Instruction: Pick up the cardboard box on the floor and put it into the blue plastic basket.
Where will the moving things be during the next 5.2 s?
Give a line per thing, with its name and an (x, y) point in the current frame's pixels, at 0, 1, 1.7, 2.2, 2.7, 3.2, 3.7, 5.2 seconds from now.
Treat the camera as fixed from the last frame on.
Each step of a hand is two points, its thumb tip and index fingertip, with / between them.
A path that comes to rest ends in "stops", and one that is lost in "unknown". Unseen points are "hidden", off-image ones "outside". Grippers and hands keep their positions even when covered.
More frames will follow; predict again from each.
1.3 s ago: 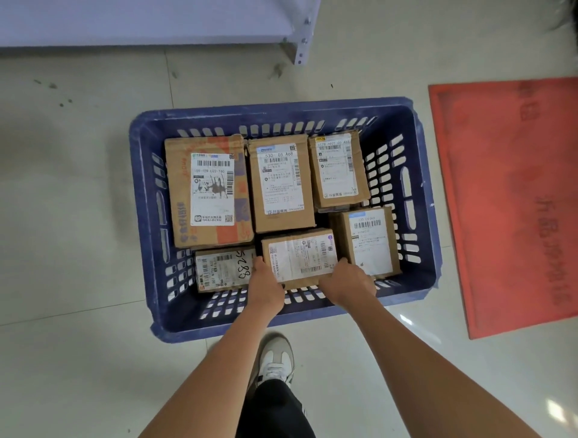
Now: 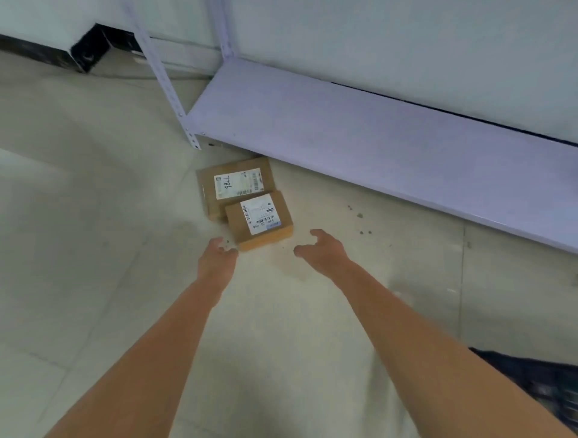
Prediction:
small cardboard box with blue-marked white label: (259, 219) (429, 300) outside outside outside outside stops
flat cardboard box marked 7786: (237, 185) (237, 185) (237, 185) (237, 185) (237, 185) (237, 185) (237, 185) (236, 201)
left hand: (232, 253)/(223, 238) (389, 327)/(366, 273) outside outside outside outside outside (212, 221)/(201, 203)
right hand: (294, 249)/(309, 230) (495, 339)/(490, 317) outside outside outside outside outside (256, 216)/(271, 207)

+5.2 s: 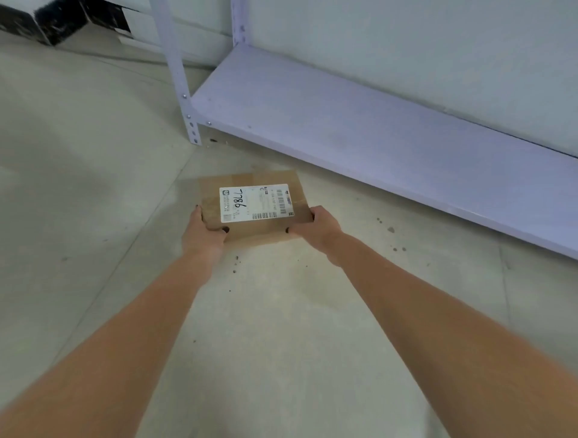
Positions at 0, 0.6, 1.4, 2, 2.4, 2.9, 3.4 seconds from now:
flat cardboard box marked 7786: (256, 206) hidden hidden hidden outside outside outside

